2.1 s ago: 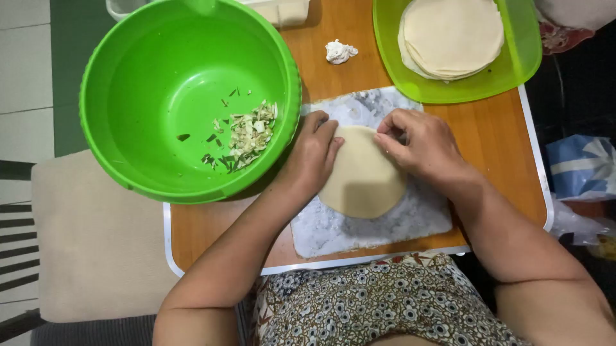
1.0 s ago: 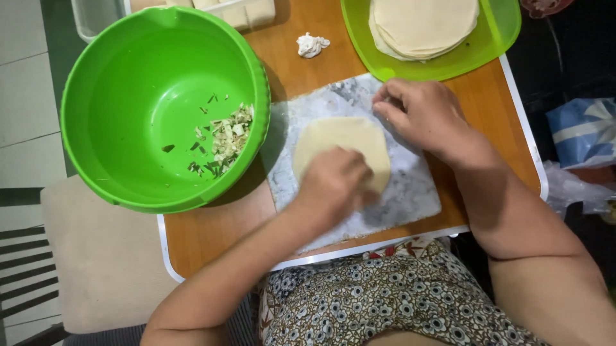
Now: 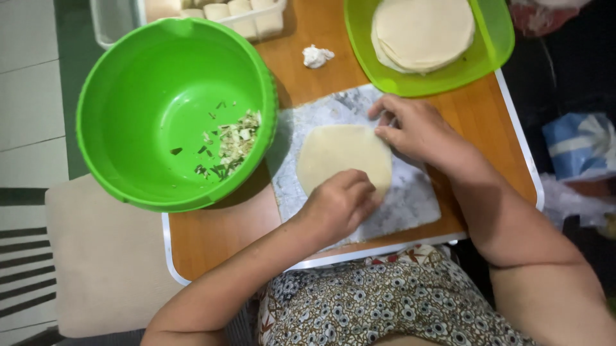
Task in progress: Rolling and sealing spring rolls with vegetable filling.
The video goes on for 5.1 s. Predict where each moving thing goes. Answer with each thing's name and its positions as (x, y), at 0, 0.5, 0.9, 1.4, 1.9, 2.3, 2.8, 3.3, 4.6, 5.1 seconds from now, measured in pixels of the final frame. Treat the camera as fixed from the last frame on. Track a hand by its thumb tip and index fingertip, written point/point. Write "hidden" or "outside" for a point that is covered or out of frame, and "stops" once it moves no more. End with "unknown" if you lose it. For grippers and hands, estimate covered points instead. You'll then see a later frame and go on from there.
round spring roll wrapper: (344, 167) (358, 166) stops
large green plastic bowl: (177, 114) (177, 114) (177, 114) (177, 114) (176, 129) (190, 118) (187, 120) (190, 122) (198, 118) (198, 118)
pinch of shredded vegetable filling: hidden hidden hidden hidden hidden hidden hidden (210, 133) (310, 127) (356, 169)
left hand: (375, 199)/(369, 193) (346, 192)/(341, 152) (344, 178)/(333, 132) (340, 173)/(329, 130) (352, 158)/(346, 129) (357, 167)/(348, 130) (354, 169)/(347, 132) (355, 168)/(347, 135) (337, 149)/(336, 122) (339, 161)/(341, 145)
right hand: (377, 134)/(373, 118) (265, 134)/(256, 124) (205, 137)/(189, 132) (255, 138)/(252, 142) (255, 173)/(239, 168) (220, 123)/(194, 136) (221, 128)/(202, 135) (213, 129)/(197, 129) (321, 129)/(314, 122) (371, 175)/(359, 167)

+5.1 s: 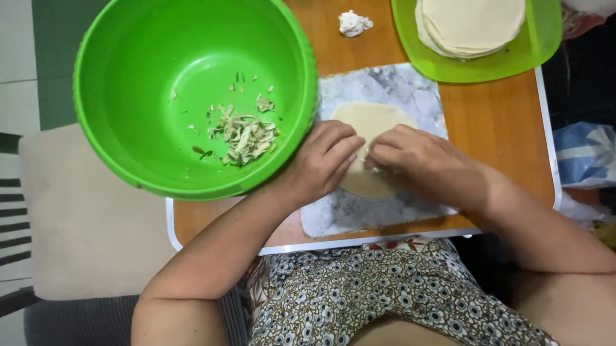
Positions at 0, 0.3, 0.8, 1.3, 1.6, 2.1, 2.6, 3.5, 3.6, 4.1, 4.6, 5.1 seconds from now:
pinch of shredded vegetable filling: (372, 165) (374, 164) (365, 163) (366, 162) (366, 165) (365, 166) (366, 167) (360, 170) stops
left hand: (352, 154)/(358, 138) (355, 163)/(358, 147) (361, 180)/(357, 161) (356, 176)/(352, 158) (357, 182)/(355, 157) (353, 182)/(358, 150) (355, 184)/(359, 155) (347, 167)/(346, 156) (347, 167)/(346, 156) (346, 170)/(347, 158) (341, 164)/(346, 153) (347, 209)/(349, 181)
right hand: (386, 173)/(375, 164) (386, 162)/(372, 150) (374, 169)/(380, 159) (374, 163)/(372, 147) (375, 165)/(377, 153) (376, 177)/(383, 159) (369, 181)/(366, 148) (370, 171)/(375, 161) (369, 175)/(374, 166) (377, 176)/(384, 167) (371, 214)/(376, 196) (371, 194)/(378, 190)

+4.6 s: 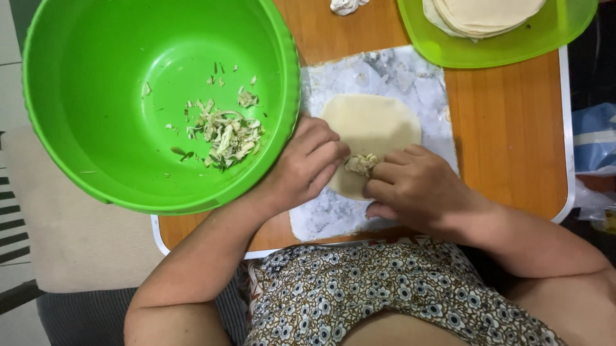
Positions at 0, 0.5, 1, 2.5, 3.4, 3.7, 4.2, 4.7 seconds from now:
left hand: (338, 161)/(343, 151) (345, 211)/(347, 182) (349, 168)/(354, 152) (370, 200)/(374, 170) (383, 215)/(392, 166) (382, 217)/(388, 167) (381, 211)/(390, 153) (370, 188)/(370, 119)
right hand: (372, 214)/(378, 196) (372, 194)/(379, 191) (373, 155)/(367, 144) (406, 174)/(405, 163) (412, 169)/(415, 160) (407, 174)/(411, 164) (404, 175)/(400, 162) (384, 185)/(378, 168)

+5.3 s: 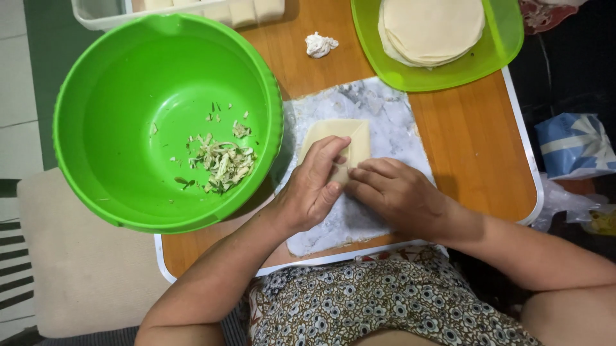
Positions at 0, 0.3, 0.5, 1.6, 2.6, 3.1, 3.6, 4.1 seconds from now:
round spring roll wrapper: (342, 152) (345, 153) (349, 154) (355, 157) (347, 157) (332, 156) (336, 156) (345, 159)
left hand: (342, 185)/(345, 139) (327, 171)/(337, 134) (335, 157)/(340, 132) (363, 130)/(363, 114) (317, 176)/(322, 160) (313, 194)/(296, 187) (318, 189)/(312, 185) (334, 188)/(330, 183)
right hand: (364, 199)/(349, 182) (351, 195)/(342, 183) (352, 197)/(346, 189) (362, 200)/(349, 187) (351, 200)/(345, 188) (333, 204)/(324, 185) (335, 208)/(326, 186) (360, 179)/(347, 153)

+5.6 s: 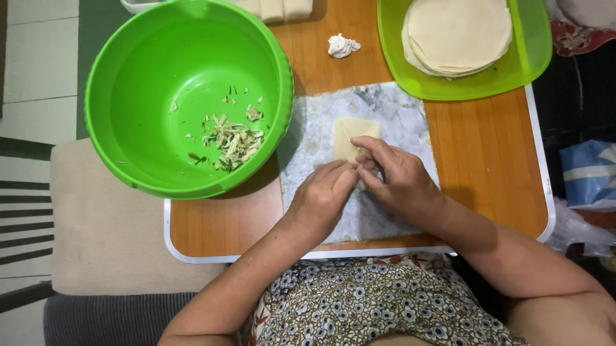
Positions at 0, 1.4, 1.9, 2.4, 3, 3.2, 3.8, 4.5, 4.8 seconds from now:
left hand: (349, 185)/(354, 171) (355, 220)/(360, 189) (357, 222)/(359, 191) (357, 222)/(359, 190) (359, 222)/(360, 189) (359, 221)/(361, 188) (355, 216)/(362, 181) (333, 199)/(340, 177) (340, 183)/(344, 165)
right hand: (361, 171)/(356, 140) (359, 150)/(361, 136) (361, 141)/(358, 133) (357, 145)/(352, 137) (363, 147)/(357, 144) (364, 155)/(358, 150) (367, 157)/(362, 153) (361, 198)/(355, 174) (366, 183)/(356, 169)

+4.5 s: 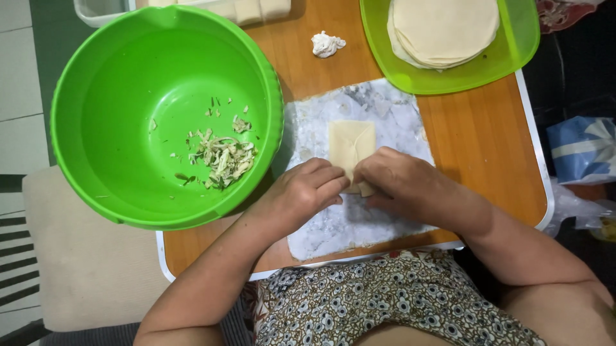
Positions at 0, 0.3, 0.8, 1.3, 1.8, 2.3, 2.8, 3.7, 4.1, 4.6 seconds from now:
left hand: (338, 206)/(344, 183) (345, 189)/(347, 170) (345, 158)/(345, 146) (342, 154)/(342, 141) (346, 182)/(349, 158) (331, 184)/(340, 167) (337, 170)/(335, 157) (338, 163)/(337, 141) (336, 166)/(336, 146) (334, 167)/(337, 149)
right hand: (368, 203)/(360, 180) (371, 187)/(360, 173) (372, 155)/(365, 137) (374, 149)/(374, 141) (368, 178)/(362, 158) (374, 187)/(361, 173) (366, 168)/(370, 156) (372, 155)/(370, 134) (367, 153)/(362, 129) (355, 191)/(351, 132)

